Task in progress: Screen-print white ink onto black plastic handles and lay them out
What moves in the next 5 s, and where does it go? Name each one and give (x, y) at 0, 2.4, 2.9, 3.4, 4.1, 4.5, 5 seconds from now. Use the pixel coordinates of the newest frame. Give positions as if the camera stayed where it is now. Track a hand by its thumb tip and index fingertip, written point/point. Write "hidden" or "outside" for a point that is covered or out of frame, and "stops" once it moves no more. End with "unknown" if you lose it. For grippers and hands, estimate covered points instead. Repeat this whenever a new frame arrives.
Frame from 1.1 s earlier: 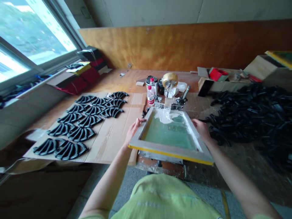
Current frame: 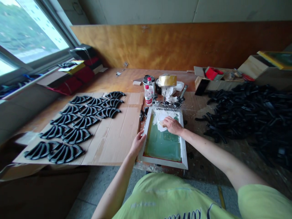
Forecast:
yellow-edged screen printing frame: (163, 137) (174, 108) (174, 108) (167, 133) (163, 137) (164, 137) (167, 134)
small wooden squeegee: (162, 124) (168, 100) (168, 100) (168, 100) (163, 120) (162, 122) (164, 101)
black plastic handle: hidden (199, 125) (165, 126) hidden hidden hidden hidden
left hand: (146, 135)/(145, 131) (127, 141)/(127, 141) (132, 118)/(134, 122) (137, 121)/(144, 123) (146, 136)/(144, 132) (146, 136)/(145, 132) (139, 123)/(143, 123)
right hand: (167, 125)/(165, 126) (195, 127)/(198, 123) (167, 129)/(164, 127) (179, 121)/(178, 121) (167, 121)/(165, 122) (167, 124)/(164, 125) (175, 102)/(176, 95)

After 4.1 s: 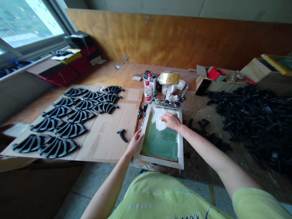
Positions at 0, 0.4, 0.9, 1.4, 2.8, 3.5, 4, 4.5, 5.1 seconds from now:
yellow-edged screen printing frame: (162, 136) (162, 137) (166, 134) (169, 110) (165, 135) (179, 117) (168, 128) (178, 115) (176, 109)
small wooden squeegee: (162, 119) (162, 122) (165, 98) stops
black plastic handle: hidden hidden hidden (158, 126) (116, 139) stops
black plastic handle: hidden hidden hidden (196, 127) hidden (163, 125) (164, 125) (165, 125) (167, 127)
left hand: (143, 135)/(142, 130) (144, 134)/(142, 130) (137, 121)/(142, 121) (156, 129)/(159, 132) (136, 123)/(142, 124) (135, 105)/(143, 105) (134, 113)/(142, 114) (135, 103)/(143, 104) (154, 126)/(155, 125)
right hand: (166, 121)/(164, 121) (166, 124)/(163, 124) (176, 101)/(177, 94) (162, 133)/(161, 131) (187, 114)/(186, 113) (165, 128)/(163, 123) unknown

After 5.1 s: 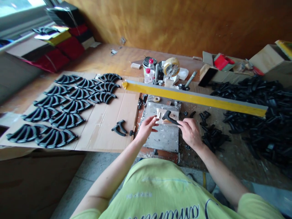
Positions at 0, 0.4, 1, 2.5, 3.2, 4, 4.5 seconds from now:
yellow-edged screen printing frame: (189, 97) (189, 97) (189, 97) (189, 97) (189, 97) (189, 97) (169, 125)
black plastic handle: (170, 119) (180, 127) (192, 133) hidden hidden hidden hidden
black plastic handle: hidden hidden hidden (205, 116) (185, 116) (165, 116) hidden
left hand: (157, 117)/(157, 116) (174, 125)/(174, 124) (186, 130)/(184, 130) (169, 128)/(164, 127) (154, 132)/(151, 131) (144, 112)/(144, 111) (136, 110)/(143, 112)
right hand: (180, 126)/(176, 121) (190, 139)/(188, 132) (202, 148)/(200, 141) (262, 107)/(263, 101) (192, 117)/(189, 113) (166, 119)/(163, 116) (191, 107)/(187, 104)

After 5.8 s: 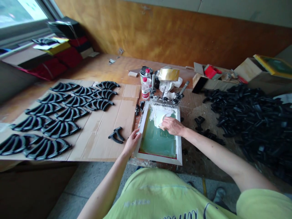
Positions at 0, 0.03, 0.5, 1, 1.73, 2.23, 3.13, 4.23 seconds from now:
yellow-edged screen printing frame: (160, 133) (160, 133) (162, 133) (182, 106) (181, 106) (181, 106) (167, 128) (161, 133)
small wooden squeegee: (162, 125) (162, 125) (162, 111) (164, 94) (164, 94) (164, 94) (164, 94) (163, 121)
black plastic handle: hidden hidden hidden (164, 123) (107, 147) (111, 142) stops
left hand: (141, 133)/(141, 130) (141, 133)/(141, 130) (141, 132)/(139, 127) (135, 98)/(141, 97) (108, 146)/(113, 148) (109, 139)/(111, 143) (134, 114)/(141, 115) (142, 131)/(139, 126)
right hand: (164, 125)/(163, 127) (164, 125)/(164, 127) (162, 115)/(160, 110) (173, 120)/(173, 117) (199, 117)/(198, 117) (193, 120)/(190, 118) (185, 114)/(183, 112) (163, 121)/(161, 121)

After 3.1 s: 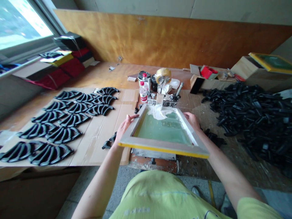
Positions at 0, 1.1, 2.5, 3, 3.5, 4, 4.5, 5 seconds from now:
yellow-edged screen printing frame: (163, 128) (158, 134) (186, 105) (186, 105) (167, 125) (161, 135) stops
small wooden squeegee: (160, 99) (159, 122) (158, 97) (158, 97) (158, 97) (159, 105) (157, 127) (159, 116)
black plastic handle: hidden hidden (196, 121) (159, 125) hidden hidden hidden hidden
left hand: (130, 116)/(138, 117) (140, 133)/(138, 129) (103, 152)/(111, 153) (115, 127)/(118, 133) (127, 113)/(138, 116) (138, 134)/(138, 128) stops
right hand: (183, 114)/(180, 112) (161, 123)/(159, 122) (199, 125)/(196, 126) (164, 126)/(160, 124) (182, 118)/(179, 114) (160, 109)/(161, 104) (161, 127)/(160, 129) (159, 119)/(156, 115)

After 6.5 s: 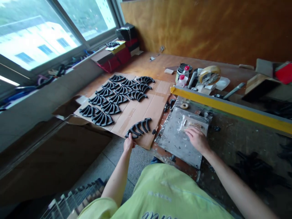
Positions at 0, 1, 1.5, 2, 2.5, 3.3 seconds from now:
black plastic handle: (147, 124) (146, 117) (138, 106) stops
black plastic handle: (143, 127) (141, 117) (133, 105) stops
black plastic handle: (139, 129) (136, 117) (129, 103) (130, 105) stops
black plastic handle: (135, 131) (123, 109) (120, 95) hidden hidden hidden
black plastic handle: (130, 134) (125, 116) (120, 101) hidden hidden hidden
black plastic handle: hidden hidden hidden (132, 93) (130, 89) (222, 153)
left hand: (131, 133)/(135, 141) (139, 122)/(136, 122) (129, 107)/(127, 106) (137, 95)/(136, 95) (133, 88)/(132, 90) (211, 161)/(205, 159)
right hand: (187, 133)/(183, 131) (142, 124)/(144, 122) (133, 113)/(133, 110) (148, 117)/(146, 115) (155, 121)/(153, 120) (224, 162)/(225, 155)

